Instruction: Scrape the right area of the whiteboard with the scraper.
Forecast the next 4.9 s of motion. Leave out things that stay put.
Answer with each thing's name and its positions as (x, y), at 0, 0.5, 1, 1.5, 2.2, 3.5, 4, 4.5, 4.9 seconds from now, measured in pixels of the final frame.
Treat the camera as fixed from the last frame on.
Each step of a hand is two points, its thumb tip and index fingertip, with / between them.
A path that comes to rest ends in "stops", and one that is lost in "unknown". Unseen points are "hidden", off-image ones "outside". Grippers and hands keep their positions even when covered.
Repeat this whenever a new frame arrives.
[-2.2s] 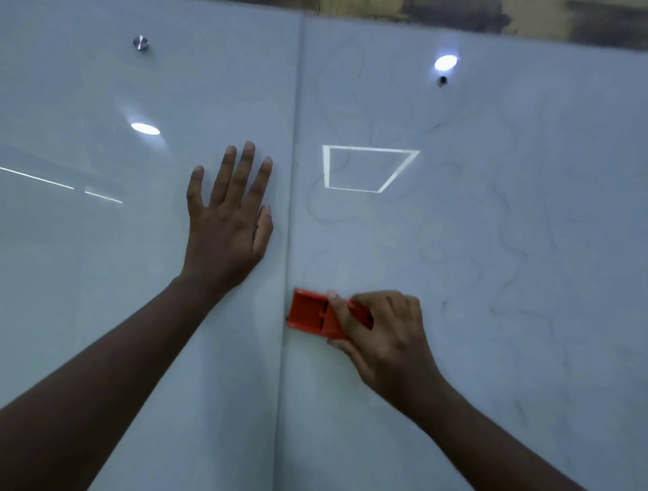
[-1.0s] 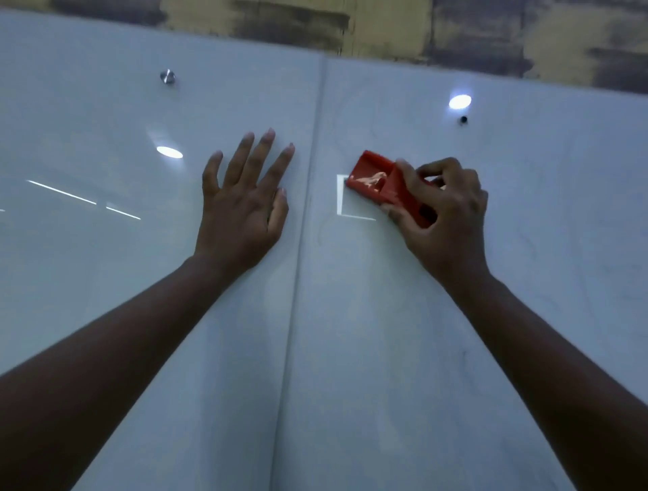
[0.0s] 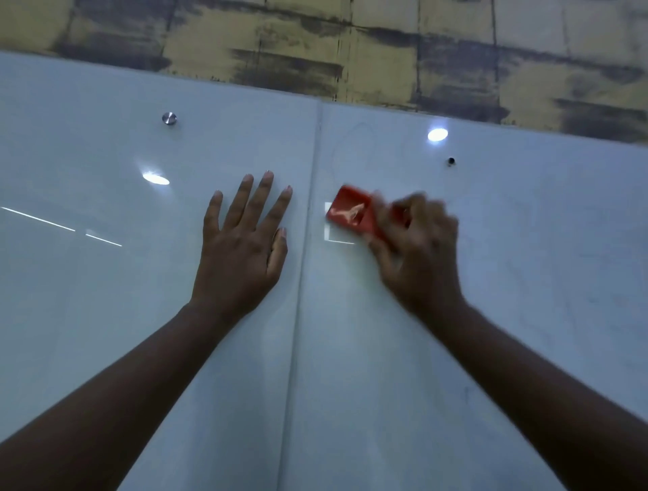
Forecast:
red plastic whiteboard scraper: (369, 216) (376, 170) (352, 157) (344, 134) (408, 181) (523, 159) (421, 268) (540, 279) (432, 360)
left hand: (275, 229)/(278, 183) (287, 182)/(286, 137) (287, 181)/(285, 134) (289, 182)/(286, 136) (323, 197)/(319, 159) (371, 211)/(370, 169) (375, 235)/(366, 191) (365, 266)/(358, 222) (363, 285)/(356, 238)
right hand: (376, 233)/(386, 191) (390, 189)/(397, 151) (355, 181)/(370, 142) (332, 153)/(362, 114) (392, 204)/(428, 162) (513, 181)/(541, 143) (410, 296)/(428, 248) (514, 300)/(555, 264) (427, 389)/(442, 341)

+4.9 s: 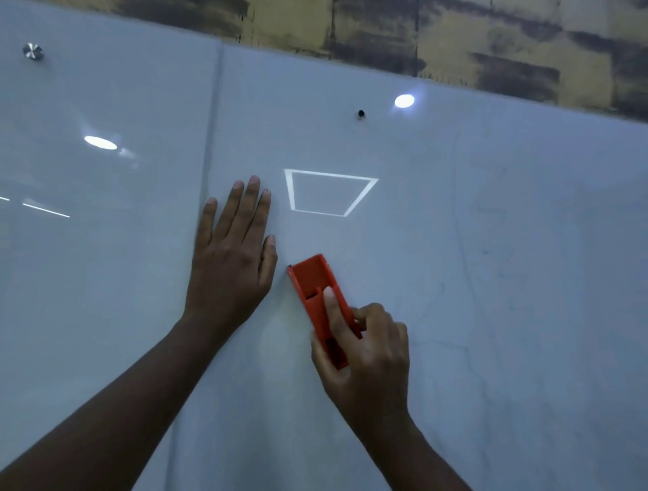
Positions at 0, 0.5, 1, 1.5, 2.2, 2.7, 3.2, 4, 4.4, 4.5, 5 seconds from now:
red plastic whiteboard scraper: (325, 308) (353, 304) (374, 351) (336, 488) outside outside outside outside outside outside outside
left hand: (264, 238)/(255, 191) (253, 298)/(244, 251) (250, 348)/(239, 300) (252, 405)/(237, 357) (247, 463)/(233, 414) outside/(228, 471) outside outside outside outside outside
right hand: (320, 335)/(335, 289) (352, 335)/(373, 283) (379, 378)/(402, 332) outside/(355, 467) outside outside outside outside outside outside outside

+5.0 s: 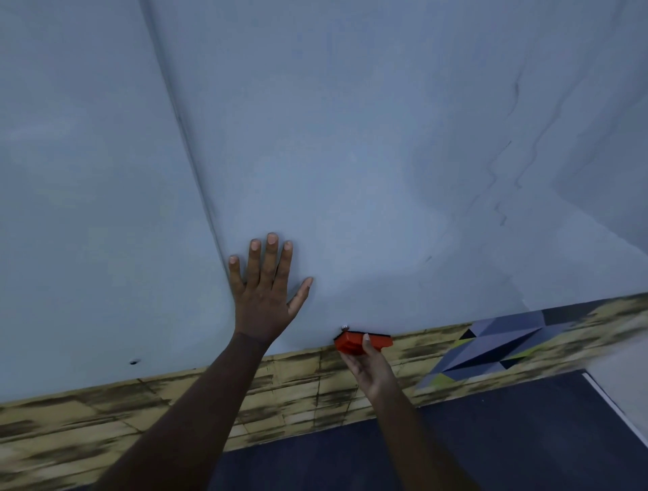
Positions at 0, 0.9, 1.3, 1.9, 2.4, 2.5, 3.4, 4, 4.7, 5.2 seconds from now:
red plastic whiteboard scraper: (362, 342) (394, 303) (409, 301) (365, 291) (481, 282) (460, 292) (544, 229) (481, 215) (457, 221) (566, 108)
left hand: (304, 273)/(277, 240) (299, 282)/(284, 251) (325, 269)/(331, 235) (339, 265)/(346, 228) (333, 242)/(338, 206) (339, 240)/(342, 205) (398, 200)/(395, 156) (400, 202)/(397, 161) (393, 192)/(395, 154) (388, 99)/(390, 30)
right hand: (362, 333)/(356, 345) (378, 307)/(384, 312) (394, 313)/(415, 306) (364, 308)/(384, 283) (474, 283)/(475, 285) (459, 290)/(461, 290) (524, 239)/(549, 228) (485, 233)/(507, 194) (453, 243)/(476, 195) (530, 145)/(597, 81)

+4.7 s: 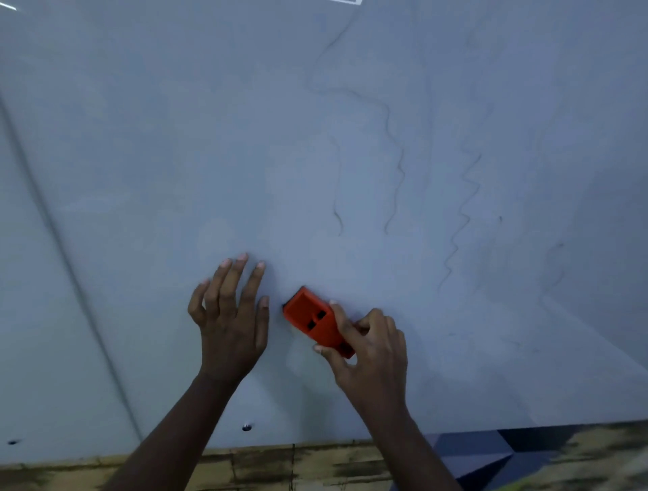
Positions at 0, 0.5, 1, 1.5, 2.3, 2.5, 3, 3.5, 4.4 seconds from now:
red plastic whiteboard scraper: (320, 323) (382, 234) (349, 223) (388, 177) (473, 61) (321, 84) outside outside outside
left hand: (259, 291)/(251, 260) (232, 219)/(215, 175) (233, 221)/(216, 176) (224, 186)/(200, 139) (202, 95)/(158, 18) (202, 96)/(157, 16) (193, 79)/(156, 2) outside outside
right hand: (317, 345)/(337, 300) (361, 261)/(399, 216) (351, 248)/(366, 195) (366, 208)/(393, 154) (437, 76)/(513, 2) (311, 131)/(329, 40) outside (328, 41)/outside outside

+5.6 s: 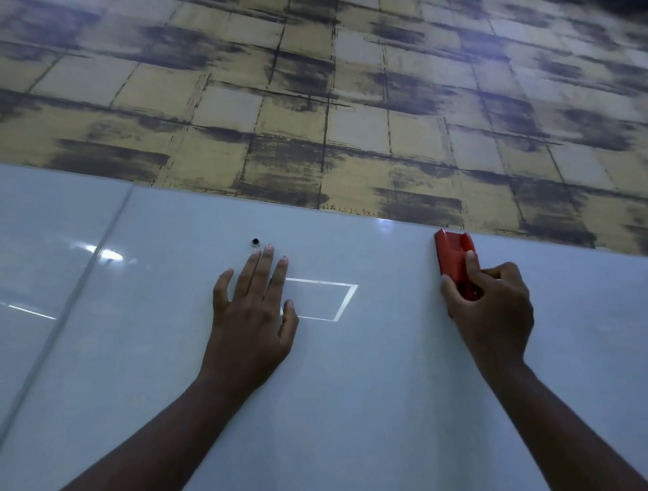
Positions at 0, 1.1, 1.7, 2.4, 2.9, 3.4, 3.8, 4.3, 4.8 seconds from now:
red plastic whiteboard scraper: (458, 265) (509, 275) (458, 340) (453, 473) outside outside outside outside outside
left hand: (283, 302)/(275, 260) (295, 319)/(297, 272) (353, 360)/(348, 315) (352, 414)/(345, 360) (353, 464)/(339, 403) outside/(340, 466) outside outside outside
right hand: (449, 280)/(477, 259) (498, 286)/(529, 262) (472, 364)/(480, 320) outside/(477, 444) outside outside outside outside outside

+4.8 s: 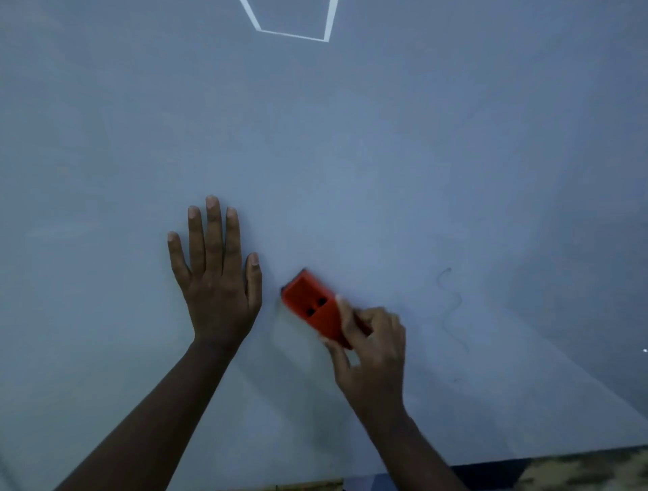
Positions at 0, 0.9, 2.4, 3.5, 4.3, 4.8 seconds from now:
red plastic whiteboard scraper: (323, 309) (324, 375) (327, 378) (329, 469) (328, 480) (339, 380)
left hand: (245, 251)/(216, 210) (253, 294)/(229, 258) (261, 335)/(241, 302) (262, 379)/(246, 348) (245, 397)/(238, 363) (195, 382)/(192, 352)
right hand: (327, 334)/(344, 296) (333, 394)/(343, 360) (330, 398)/(347, 363) (318, 464)/(327, 473) (325, 474)/(320, 484) (331, 376)/(336, 378)

